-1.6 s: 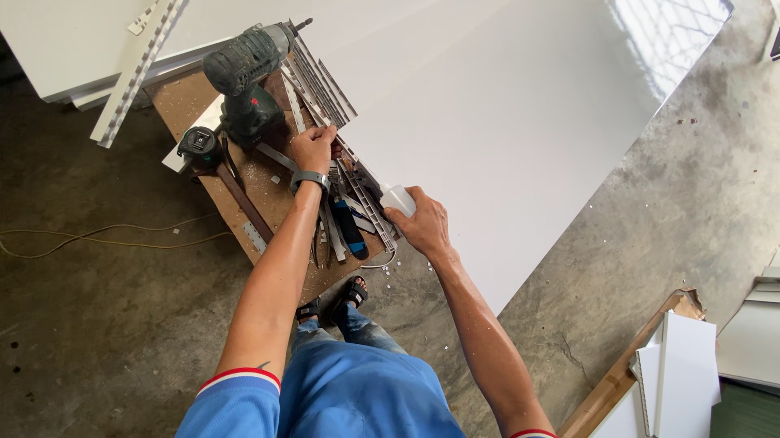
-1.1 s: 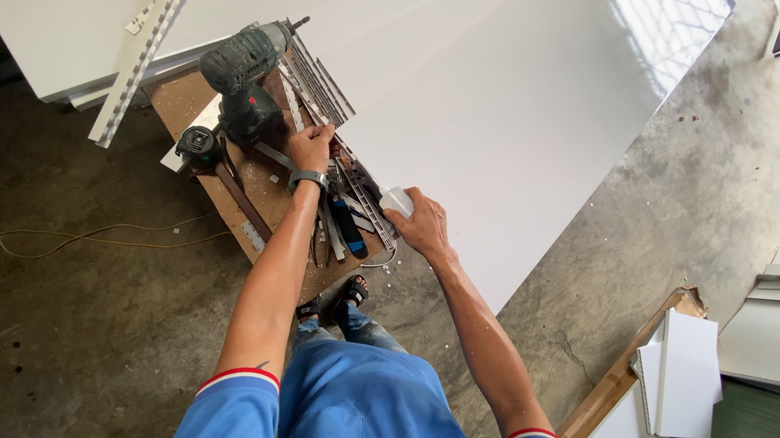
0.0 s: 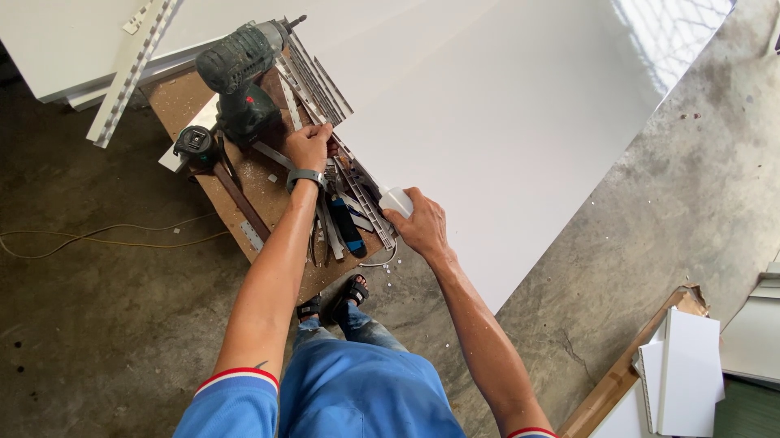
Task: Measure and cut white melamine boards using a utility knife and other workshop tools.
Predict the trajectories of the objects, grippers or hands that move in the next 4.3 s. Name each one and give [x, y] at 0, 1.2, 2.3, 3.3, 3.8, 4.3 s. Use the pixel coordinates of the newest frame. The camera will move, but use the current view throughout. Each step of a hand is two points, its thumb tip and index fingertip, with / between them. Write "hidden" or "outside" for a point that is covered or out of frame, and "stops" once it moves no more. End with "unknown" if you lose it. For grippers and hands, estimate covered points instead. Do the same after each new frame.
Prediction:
small translucent glue bottle: [396, 202] [306, 222] [257, 180] stops
right hand: [385, 211]/[401, 197] [290, 232]/[302, 213] [299, 202]/[284, 193] [344, 158]/[361, 144] stops

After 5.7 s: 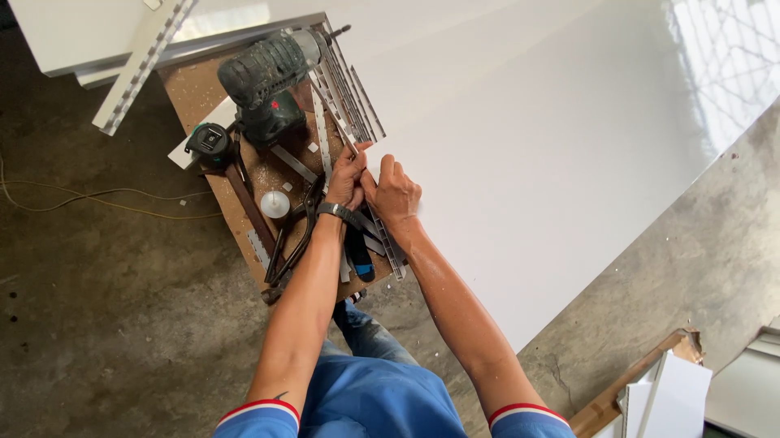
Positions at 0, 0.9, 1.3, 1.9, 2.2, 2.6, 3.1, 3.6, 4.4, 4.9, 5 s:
large white melamine board: [573, 144] [573, 144] [573, 144] [573, 144] [573, 144] [573, 144] [644, 187] [702, 254] outside outside outside
thin notched white edge strip: [350, 142] [347, 140] [347, 140] [349, 139] [351, 141] [354, 143] [354, 136] [352, 145] [388, 169] [398, 169] [402, 170]
left hand: [362, 152]/[369, 144] [353, 148]/[361, 140] [352, 150]/[355, 143] [363, 167]/[358, 149] [363, 167]/[367, 155] [381, 165]/[366, 156] [398, 178]/[362, 149] [394, 193]/[351, 150] [430, 229]/[403, 186] [405, 263]/[439, 224] [404, 252]/[433, 211]
right hand: [366, 168]/[384, 174] [373, 183]/[382, 169] [368, 178]/[380, 167] [376, 177]/[384, 162] [377, 178]/[385, 163] [392, 199]/[390, 164] [499, 319]/[546, 323] [506, 331]/[546, 317] [532, 341]/[557, 321] [539, 344]/[568, 323] [539, 343]/[569, 323]

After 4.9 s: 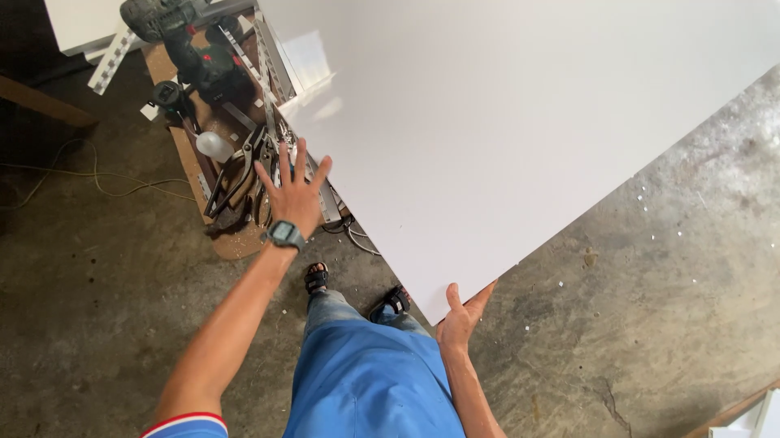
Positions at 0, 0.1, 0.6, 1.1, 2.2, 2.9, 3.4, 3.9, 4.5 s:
large white melamine board: [512, 103] [519, 100] [528, 96] [531, 106] [526, 140] [528, 144] [512, 163] [497, 160] [515, 143]
thin notched white edge strip: [266, 92] [269, 93] [270, 88] [278, 129] [264, 170] [320, 250] [279, 244] [284, 229] [290, 232]
left hand: [301, 193]/[330, 154] [297, 181]/[322, 142] [306, 161]/[320, 124] [329, 196]/[286, 177] [306, 196]/[303, 192] [357, 276]/[322, 269] [343, 269]/[358, 248] [338, 250]/[350, 231] [344, 252]/[352, 233]
right hand: [450, 288]/[495, 272] [452, 288]/[497, 272] [456, 289]/[499, 273] [498, 303]/[527, 287] [519, 294]/[548, 280] [602, 263]/[616, 242] [359, 285]/[372, 249] [359, 260]/[369, 232] [362, 257]/[370, 231]

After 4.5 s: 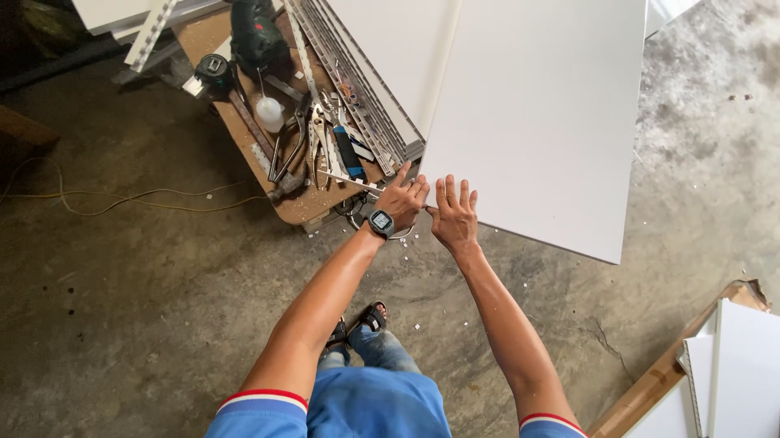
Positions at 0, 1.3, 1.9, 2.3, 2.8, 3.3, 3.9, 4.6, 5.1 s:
blue and black utility knife: [347, 151] [349, 132] [584, 199] [589, 205] [523, 174] [488, 157] [441, 156] [440, 148] [438, 144]
left hand: [415, 202]/[423, 183] [419, 206]/[428, 181] [436, 206]/[445, 186] [446, 218]/[436, 186] [424, 212]/[428, 185] [420, 206]/[414, 200] [415, 200]/[405, 200] stops
right hand: [430, 207]/[440, 179] [347, 116]/[355, 125] [568, 220]/[560, 196] [617, 208]/[572, 197] [507, 170]/[506, 168] [455, 171]/[462, 163] [424, 183]/[430, 186] [422, 182]/[428, 183] [423, 179]/[427, 179]

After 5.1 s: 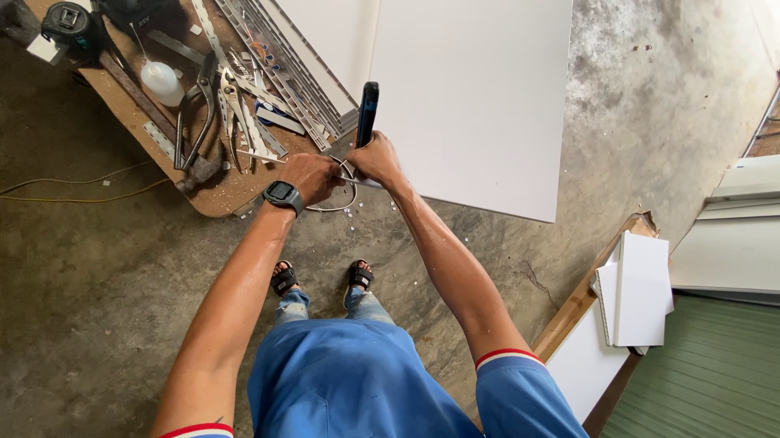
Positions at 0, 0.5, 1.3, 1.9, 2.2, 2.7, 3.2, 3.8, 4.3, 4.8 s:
thin notched white edge strip: [273, 159] [274, 159] [271, 155] [272, 151] [271, 152] [267, 145] stops
blue and black utility knife: [367, 116] [378, 107] [364, 118] [361, 117] [359, 115] [358, 114] [370, 105] [359, 113] [358, 113] [380, 104]

